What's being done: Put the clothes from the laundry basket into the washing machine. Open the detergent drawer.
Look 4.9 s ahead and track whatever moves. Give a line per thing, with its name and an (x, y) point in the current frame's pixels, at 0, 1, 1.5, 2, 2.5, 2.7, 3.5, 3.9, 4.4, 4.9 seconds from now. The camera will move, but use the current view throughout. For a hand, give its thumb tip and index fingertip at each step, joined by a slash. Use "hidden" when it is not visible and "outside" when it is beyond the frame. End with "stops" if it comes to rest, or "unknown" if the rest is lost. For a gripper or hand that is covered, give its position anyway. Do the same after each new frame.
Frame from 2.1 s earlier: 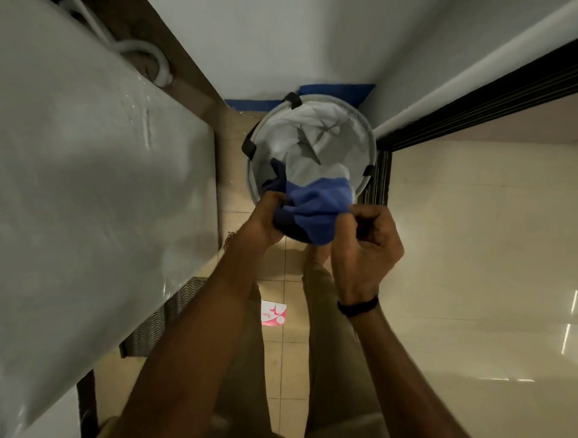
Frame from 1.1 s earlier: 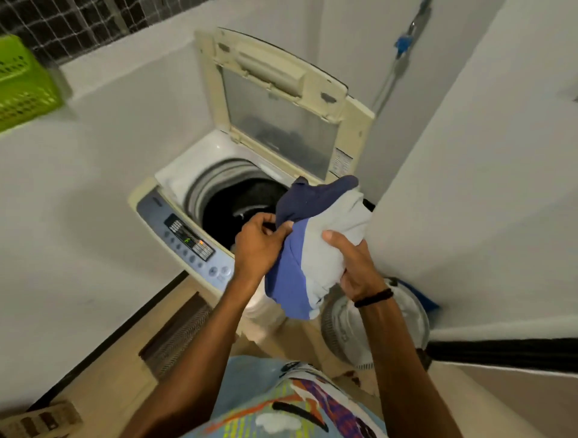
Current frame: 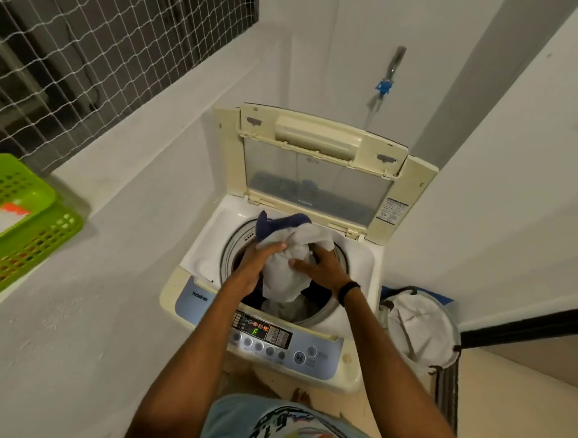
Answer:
blue and grey garment: (289, 257) (277, 292) stops
left hand: (287, 246)/(284, 243) (279, 127)/(281, 116) (306, 129)/(301, 110) (313, 120)/(305, 107) (313, 124)/(306, 107) (311, 125)/(303, 109) (311, 122)/(305, 108) (312, 122)/(306, 107) (306, 129)/(293, 102) (293, 209)/(296, 225)
right hand: (292, 265)/(302, 251) (326, 190)/(325, 186) (314, 197)/(311, 202) (299, 212)/(297, 230) (297, 219)/(298, 229) (298, 219)/(299, 226) (297, 225)/(297, 228) (298, 226)/(296, 229) (307, 230)/(306, 232) (310, 228)/(307, 230)

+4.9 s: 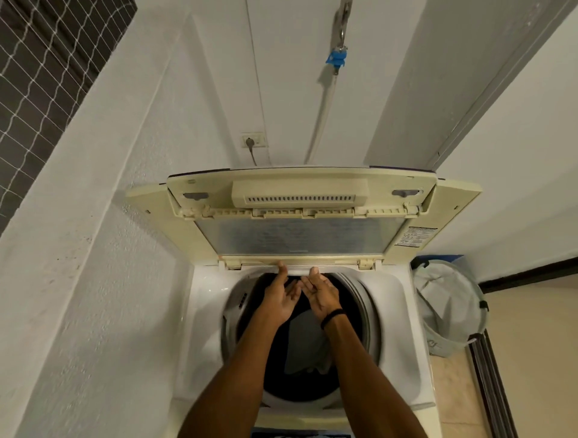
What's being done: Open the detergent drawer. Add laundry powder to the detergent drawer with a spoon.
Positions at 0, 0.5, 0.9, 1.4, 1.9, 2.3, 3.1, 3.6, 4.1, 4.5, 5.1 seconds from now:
white detergent drawer: (296, 270) (297, 271) (299, 274) (300, 278) (298, 280) (295, 285) stops
white and orange laundry powder bag: hidden hidden hidden hidden hidden outside outside (19, 416) (44, 420) outside outside
left hand: (285, 262)/(294, 274) (287, 264)/(292, 269) (288, 263)/(294, 264) (293, 283)/(295, 283) (289, 293)/(288, 299) (264, 327)/(266, 327) outside outside outside outside outside
right hand: (312, 271)/(309, 273) (310, 269)/(308, 276) (309, 273)/(308, 279) (314, 288)/(307, 290) (313, 298)/(306, 300) (313, 317)/(304, 320) outside outside outside outside outside

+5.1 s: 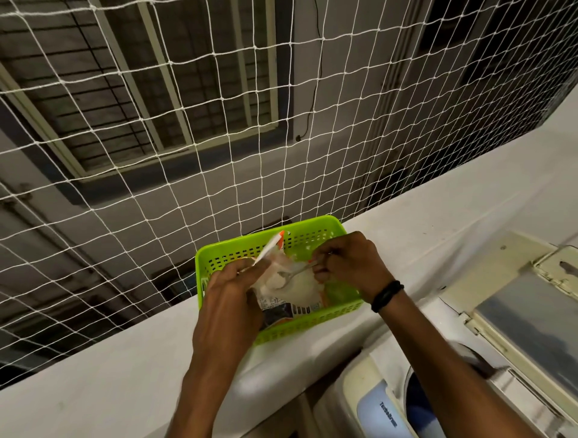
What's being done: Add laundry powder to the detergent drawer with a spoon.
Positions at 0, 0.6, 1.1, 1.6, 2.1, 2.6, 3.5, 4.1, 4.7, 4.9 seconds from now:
metal spoon: (296, 272) (299, 266) (304, 264) (329, 271) (423, 306) (543, 399) (551, 421) (570, 430) (477, 343) (440, 310)
white and orange laundry powder bag: (285, 289) (284, 285) (284, 282) (276, 275) (250, 257) stops
left hand: (252, 303)/(268, 259) (246, 296)/(262, 256) (244, 296)/(263, 257) (251, 288)/(265, 265) (356, 298)/(379, 291) (488, 369)/(506, 368) (504, 396)/(500, 396) (502, 386)/(502, 387) (442, 328)/(447, 319) (360, 299)/(367, 291)
right hand: (318, 261)/(314, 265) (334, 261)/(326, 262) (339, 260)/(330, 259) (371, 270)/(361, 270) (476, 327)/(466, 320) outside outside outside (502, 376)/(497, 365) (477, 342)/(468, 333)

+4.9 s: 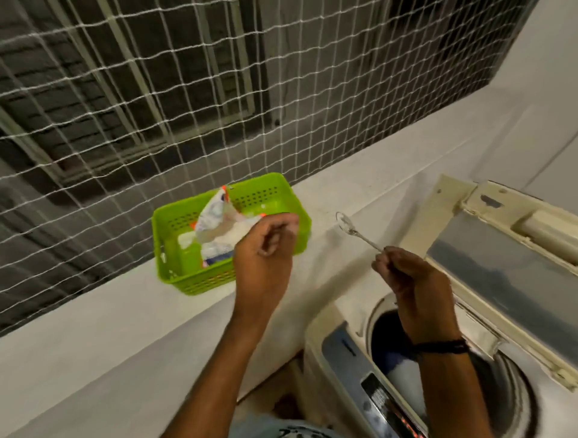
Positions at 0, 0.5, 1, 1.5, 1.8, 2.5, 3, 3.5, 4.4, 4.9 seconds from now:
metal spoon: (361, 236) (247, 223) (236, 226) (239, 218) (241, 205) (250, 212) (276, 210) (412, 239) (491, 335) (486, 336)
white and orange laundry powder bag: (221, 230) (241, 231) (238, 233) (239, 232) (238, 232) (235, 233) stops
left hand: (283, 226)/(288, 219) (196, 239)/(206, 216) (195, 233)/(201, 207) (191, 232)/(199, 206) (192, 232)/(198, 208) (192, 231)/(200, 208) (210, 231)/(220, 211) (330, 241)/(354, 231) (443, 327)/(449, 309) (445, 328)/(449, 308)
right hand: (390, 257)/(383, 251) (265, 208)/(264, 211) (253, 218)/(253, 223) (267, 211)/(261, 215) (275, 208)/(267, 211) (281, 208)/(274, 210) (312, 212)/(304, 211) (447, 260)/(440, 256) (502, 360)/(497, 345) (490, 366)/(495, 344)

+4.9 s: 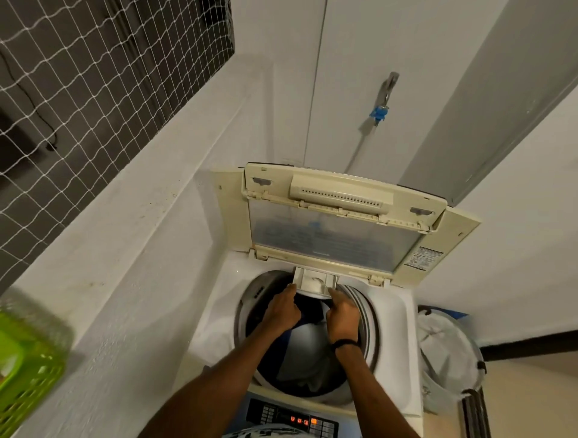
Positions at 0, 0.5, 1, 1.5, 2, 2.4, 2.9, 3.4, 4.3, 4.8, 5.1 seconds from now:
metal spoon: (323, 288) (298, 283) (148, 282) outside outside outside outside outside outside outside outside
left hand: (294, 303)/(291, 281) (263, 291)/(260, 271) (23, 353)/(11, 323) outside outside outside outside outside outside outside outside
right hand: (335, 312)/(331, 290) (317, 300)/(311, 296) (198, 289)/(184, 283) outside outside outside outside outside outside outside (8, 355)/outside

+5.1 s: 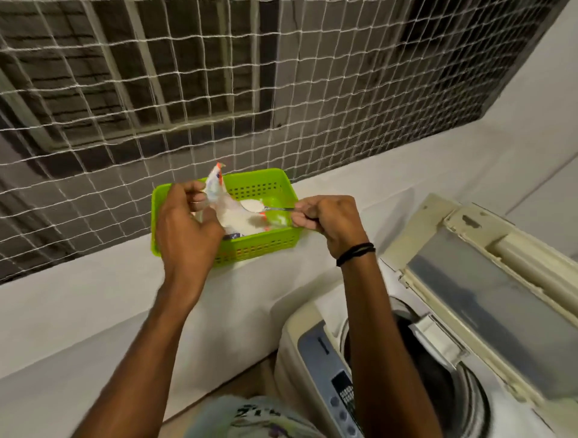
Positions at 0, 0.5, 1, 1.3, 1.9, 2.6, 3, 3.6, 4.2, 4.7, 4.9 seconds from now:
metal spoon: (271, 209) (371, 225) (466, 288) (470, 329) (457, 349) (463, 348) (462, 326) (390, 247) (259, 212) (249, 212) (246, 210)
left hand: (206, 205)/(204, 186) (315, 204)/(317, 189) (415, 252)/(420, 239) (427, 293)/(434, 287) (420, 338)/(425, 327) (419, 331)/(422, 316) (412, 299)/(415, 286) (341, 214)/(347, 202) (208, 203)/(218, 194) (195, 209)/(211, 192) (201, 206)/(218, 187)
right hand: (312, 214)/(300, 212) (407, 244)/(410, 246) (500, 317)/(503, 314) (491, 346)/(490, 345) (457, 375)/(465, 360) (474, 371)/(471, 359) (479, 358)/(477, 347) (416, 275)/(411, 264) (281, 207)/(275, 207) (267, 206)/(263, 206) (262, 206)/(264, 208)

